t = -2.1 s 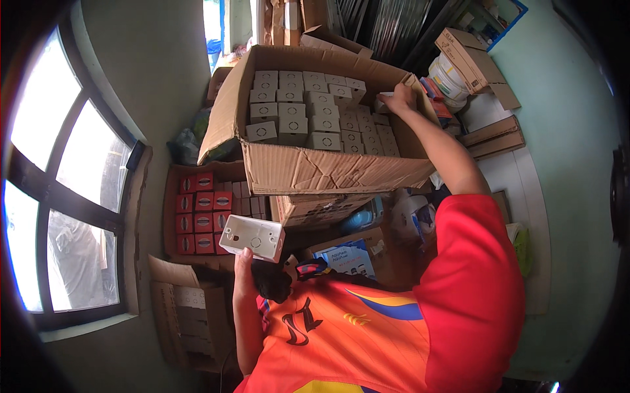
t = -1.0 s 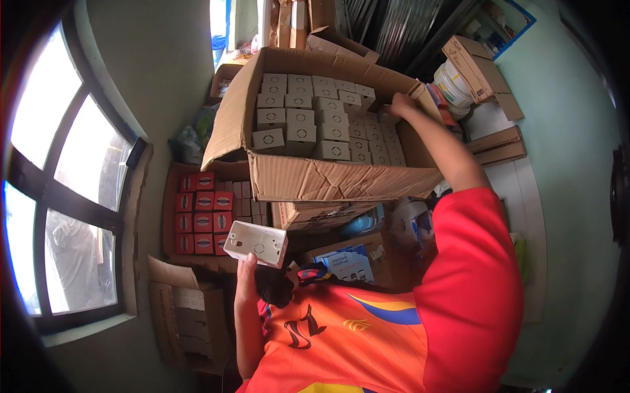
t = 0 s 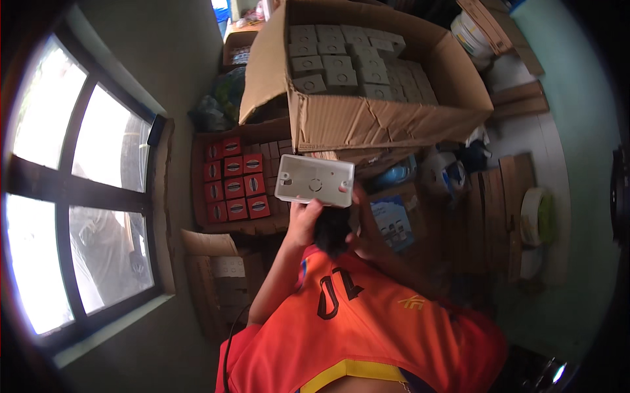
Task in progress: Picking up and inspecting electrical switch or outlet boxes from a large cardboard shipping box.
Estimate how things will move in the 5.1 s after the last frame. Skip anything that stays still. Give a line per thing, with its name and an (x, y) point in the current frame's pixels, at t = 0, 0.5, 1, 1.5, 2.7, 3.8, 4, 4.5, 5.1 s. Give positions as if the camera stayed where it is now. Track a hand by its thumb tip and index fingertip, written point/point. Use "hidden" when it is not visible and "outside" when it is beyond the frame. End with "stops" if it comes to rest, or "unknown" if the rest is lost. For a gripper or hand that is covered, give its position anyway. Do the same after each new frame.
white plastic electrical box: (315, 181) (276, 193) (369, 208) (391, 207) (307, 223) (350, 275) (341, 271) (340, 253) (345, 263)
black cloth: (333, 229) (379, 185) (389, 204) (408, 224) (324, 273) (385, 208) (364, 261) (364, 271) (331, 236)
left hand: (317, 203)/(322, 179) (264, 188)/(274, 171) (361, 192)/(361, 182) (391, 197)/(383, 183) (282, 209)/(315, 206) (332, 241)/(353, 228) (330, 232)/(344, 245) (324, 222)/(342, 238) (328, 223)/(331, 206)
right hand: (343, 236)/(352, 187) (367, 206)/(378, 175) (380, 217)/(379, 199) (405, 219)/(408, 203) (333, 269)/(328, 267) (389, 206)/(388, 196) (370, 273)/(368, 261) (376, 279)/(373, 272) (385, 252)/(346, 220)

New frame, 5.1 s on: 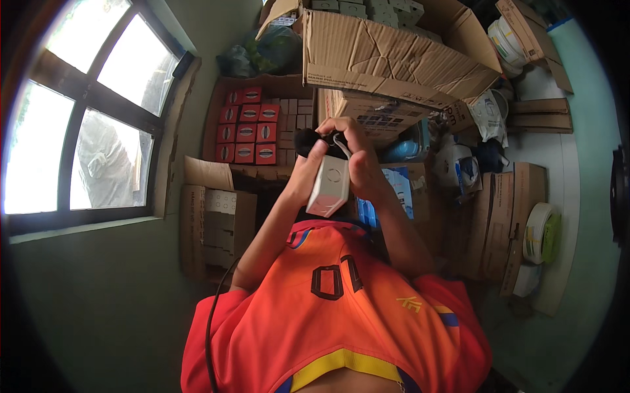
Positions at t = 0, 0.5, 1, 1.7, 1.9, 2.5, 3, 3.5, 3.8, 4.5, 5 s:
white plastic electrical box: (329, 187) (329, 161) (349, 157) (338, 143) (341, 140) (348, 147) (361, 129) (355, 122) (347, 144) (347, 131) (347, 150)
black cloth: (317, 143) (296, 134) (301, 138) (310, 162) (300, 155) (283, 138) (310, 161) (306, 165) (276, 141) (335, 139) (310, 179)
left hand: (318, 136)/(326, 127) (305, 129)/(301, 119) (309, 134)/(303, 128) (320, 150)/(311, 151) (322, 150)/(310, 152) (306, 134)/(300, 135) (321, 143)/(315, 142) (316, 149)/(310, 149) (287, 130)/(282, 129) (341, 133)/(329, 132) (303, 130)/(330, 134)
right hand: (365, 150)/(334, 127) (330, 192)/(343, 158) (377, 145)/(358, 125) (358, 128)/(345, 115) (370, 127)/(359, 110) (353, 130)/(353, 115) (378, 119)/(379, 103) (379, 115)/(387, 103) (370, 126)/(376, 114) (366, 124)/(345, 118) (355, 119)/(344, 118)

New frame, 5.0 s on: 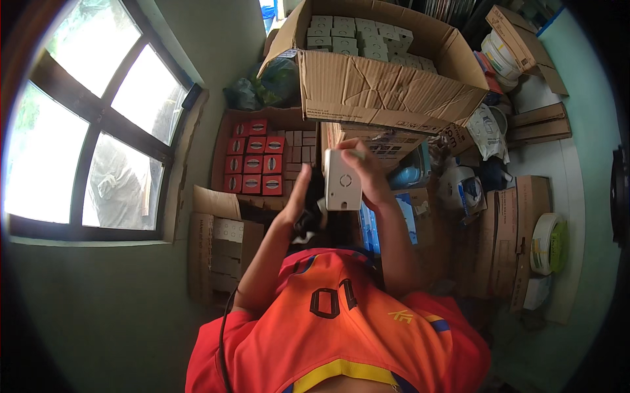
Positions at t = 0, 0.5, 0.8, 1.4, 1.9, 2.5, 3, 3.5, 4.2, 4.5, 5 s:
white plastic electrical box: (343, 180) (306, 175) (305, 169) (343, 180) (322, 148) (361, 51) (411, 30) (414, 61) hidden hidden hidden
black cloth: (310, 208) (313, 223) (315, 204) (377, 165) (345, 187) (393, 237) (424, 260) (422, 276) (416, 286) (413, 286) (419, 286)
left hand: (302, 163)/(329, 165) (290, 170)/(307, 171) (300, 168)/(287, 158) (326, 157)/(344, 160) (315, 143)/(331, 148) (375, 37)/(345, 23) (418, 17)/(414, 6) (423, 44)/(423, 44) (405, 49)/(387, 25) (404, 49)/(392, 26) (407, 43)/(404, 27)
right hand: (348, 151)/(339, 150) (330, 163)/(331, 155) (319, 189)/(317, 180) (351, 163)/(365, 169) (331, 169)/(345, 175) (394, 220)/(398, 223) (440, 245)/(436, 249) (438, 261)/(433, 265) (433, 267)/(428, 271) (431, 271)/(426, 274) (433, 276)/(432, 273)

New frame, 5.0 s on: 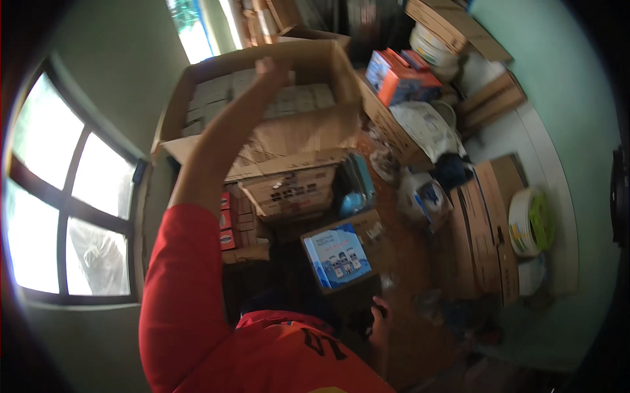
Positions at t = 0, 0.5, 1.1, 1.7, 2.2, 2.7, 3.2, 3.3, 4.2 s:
left hand: (289, 78)/(284, 61) (237, 296)/(236, 294) (241, 352)/(242, 350) (233, 356)/(234, 351) (229, 351)/(236, 350) (220, 340)/(225, 333) (225, 323)/(227, 323) (226, 322)/(227, 322) (231, 315)/(226, 299)
right hand: (377, 306)/(377, 303) (341, 349)/(342, 349) (333, 328)/(333, 331) (340, 323)/(339, 327) (343, 323)/(341, 326) (343, 320)/(341, 322) (331, 323)/(336, 317) (329, 325)/(330, 320) (307, 313)/(304, 306)

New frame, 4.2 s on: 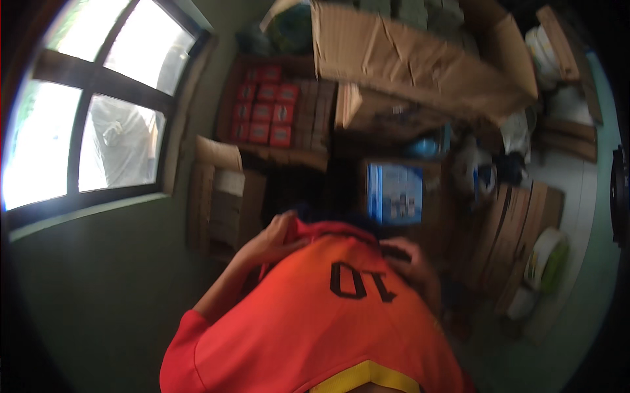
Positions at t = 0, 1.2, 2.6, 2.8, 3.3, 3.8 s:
left hand: (304, 241)/(295, 218) (283, 241)/(288, 248) (254, 246)/(271, 251) (251, 273)/(267, 282) (262, 224)/(276, 231) (265, 249)/(265, 253)
right hand: (389, 260)/(386, 250) (399, 280)/(402, 280) (404, 306)/(399, 291) (407, 305)/(402, 296) (405, 278)/(398, 274) (370, 274)/(365, 276)

